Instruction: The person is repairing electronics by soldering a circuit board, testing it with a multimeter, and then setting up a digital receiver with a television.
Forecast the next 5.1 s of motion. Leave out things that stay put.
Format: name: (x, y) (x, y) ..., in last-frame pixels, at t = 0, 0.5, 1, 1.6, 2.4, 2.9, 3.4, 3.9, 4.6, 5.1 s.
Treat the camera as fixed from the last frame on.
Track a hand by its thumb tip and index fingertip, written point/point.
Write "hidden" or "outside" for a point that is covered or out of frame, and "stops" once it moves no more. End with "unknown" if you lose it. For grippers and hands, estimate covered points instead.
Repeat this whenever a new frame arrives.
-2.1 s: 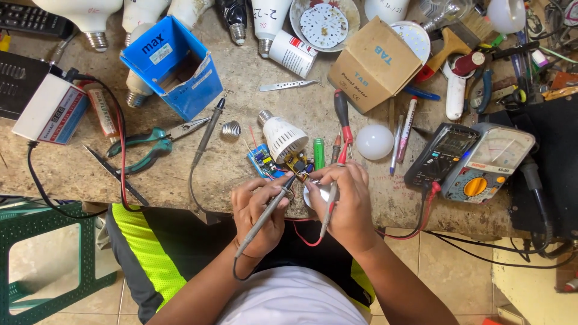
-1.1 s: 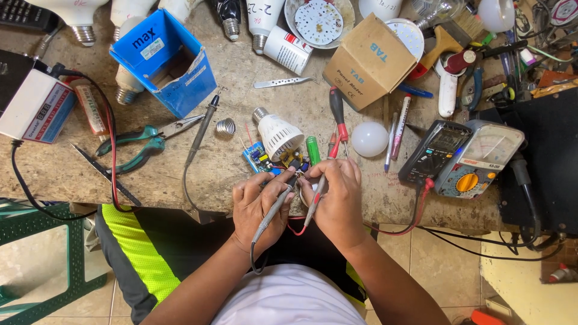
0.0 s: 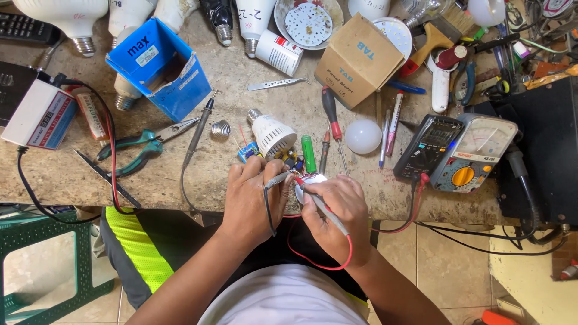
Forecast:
grey multimeter probe with red lead: (322, 206) (319, 206) (315, 208) (315, 211) (307, 236) (305, 235) (311, 202) (303, 196) (360, 182) (336, 187)
grey multimeter probe with black lead: (278, 179) (280, 173) (279, 169) (279, 166) (290, 163) (291, 162) (298, 155) (294, 152) (298, 165) (306, 165)
left hand: (296, 178)/(287, 173) (295, 175)/(283, 172) (291, 173)/(282, 166) (289, 170)/(280, 166) (276, 169)/(282, 158) (284, 165)/(285, 157) (291, 163)/(287, 157) (292, 171)/(284, 166) (299, 171)/(299, 162) (290, 153)/(309, 135)
right hand: (307, 197)/(305, 190) (305, 196)/(304, 188) (304, 198)/(300, 190) (302, 200)/(298, 193) (295, 212)/(293, 198) (296, 208)/(293, 201) (293, 197)/(294, 183) (294, 192)/(295, 182) (341, 165)/(337, 144) (298, 170)/(300, 152)

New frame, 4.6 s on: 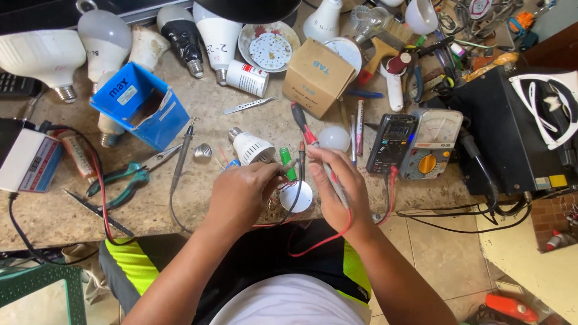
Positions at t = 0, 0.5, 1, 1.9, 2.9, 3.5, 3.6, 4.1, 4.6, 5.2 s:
grey multimeter probe with red lead: (333, 179) (312, 186) (303, 160) (260, 178) (267, 183) (266, 183) (267, 184) (241, 215) (306, 270) (355, 176)
grey multimeter probe with black lead: (278, 173) (284, 170) (298, 175) (303, 170) (302, 170) (301, 171) (302, 170) (343, 183) (303, 242) (350, 181)
left hand: (280, 179)/(279, 170) (268, 163)/(282, 144) (281, 146)/(283, 142) (269, 180)/(263, 182) (273, 185)/(269, 184) (274, 186)/(270, 184) (274, 187)/(269, 185) (258, 198)/(260, 188) (289, 254)/(298, 244) (240, 206)/(247, 196)
right hand: (314, 166)/(308, 149) (277, 176)/(276, 160) (280, 181)/(304, 145) (288, 170)/(289, 170) (286, 173)/(285, 170) (288, 172)/(287, 170) (287, 171)/(286, 170) (335, 186)/(330, 176) (297, 271)/(297, 256) (346, 190)/(343, 188)

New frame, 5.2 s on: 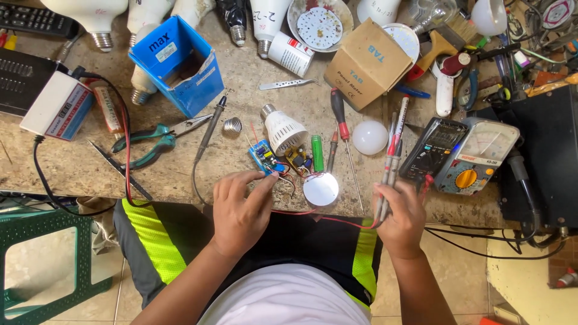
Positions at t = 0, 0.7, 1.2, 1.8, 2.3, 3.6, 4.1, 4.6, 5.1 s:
grey multimeter probe with red lead: (391, 176) (377, 173) stops
circuit board with blue battery pack: (265, 158) (264, 159) (265, 165) (271, 169) (269, 168) (263, 164) (267, 161) (275, 160) (275, 160)
left hand: (266, 186)/(276, 177) (270, 181)/(239, 146) (275, 187)/(239, 155) (277, 190)/(245, 161) (277, 190)/(246, 162) (271, 184)/(241, 160) (274, 187)/(245, 153) (91, 142)/(31, 129) (72, 125)/(28, 111)
right hand: (377, 188)/(375, 186) (385, 184)/(366, 174) (385, 181)/(373, 171) (388, 177)/(385, 167) (388, 176)/(385, 167) (389, 176)/(385, 167) (392, 176)/(387, 167) (395, 171)/(394, 162) (393, 172)/(393, 161)

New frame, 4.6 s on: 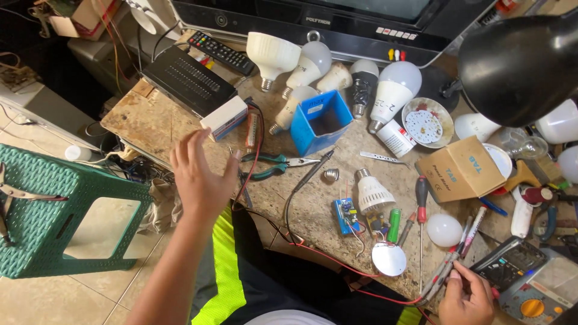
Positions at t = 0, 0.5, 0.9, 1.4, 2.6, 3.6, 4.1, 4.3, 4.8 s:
black digital receiver box: (190, 81) (190, 81) (190, 81) (190, 81) (190, 81) (207, 92) (202, 92) stops
black remote control: (221, 52) (221, 52) (221, 52) (221, 52) (221, 52) (221, 52) (220, 57) (218, 55) (214, 73)
small off-white LED bulb: (291, 110) (291, 110) (291, 110) (291, 110) (317, 94) (307, 95) stops
large wide white LED bulb: (272, 58) (272, 58) (272, 58) (272, 58) (272, 58) (257, 54) stops
left hand: (237, 152)/(211, 131) (223, 134)/(200, 115) (222, 139)/(203, 118) (222, 144)/(203, 121) (304, 132)/(315, 103) (195, 89)/(158, 76) (190, 98)/(152, 82) (194, 120)/(152, 75) (196, 115)/(152, 88)
right hand: (457, 272)/(457, 263) (453, 271)/(455, 261) (452, 271)/(455, 262) (456, 273)/(459, 264) (458, 258)/(464, 253) (264, 74)/(256, 35) (234, 73)/(228, 60) (226, 73)/(224, 60) (210, 91)/(223, 88)

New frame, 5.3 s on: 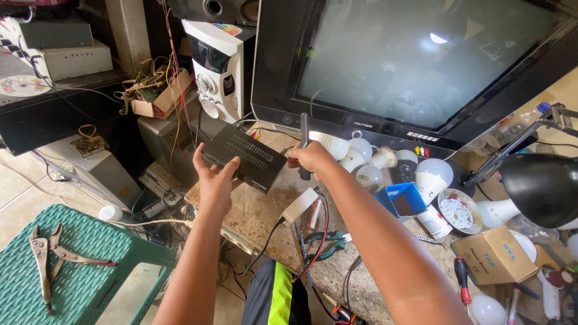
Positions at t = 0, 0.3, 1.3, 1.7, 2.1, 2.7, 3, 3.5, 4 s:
black digital receiver box: (244, 157) (231, 164) (182, 176) (180, 168) (199, 166) (208, 168) stops
black remote control: (304, 144) (292, 145) (245, 151) (270, 172) (281, 181) stops
left hand: (236, 160)/(201, 146) (220, 168)/(187, 154) (160, 169)/(141, 149) (161, 165)/(147, 155) (183, 169)/(163, 157) (195, 174)/(172, 162) (194, 176)/(168, 166) stops
right hand: (288, 156)/(290, 154) (275, 152)/(280, 147) (221, 153)/(230, 156) (262, 190)/(267, 170) (375, 148)/(370, 148) (427, 147)/(421, 159) (428, 150)/(430, 156) (423, 165)/(426, 168) (420, 155)/(420, 159)

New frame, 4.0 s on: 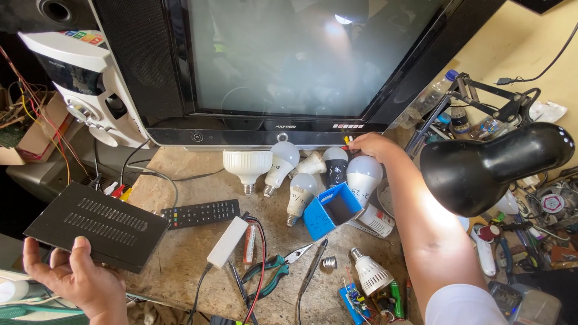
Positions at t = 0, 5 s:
black digital receiver box: (98, 227) outside
right hand: (347, 144)/(349, 146) outside

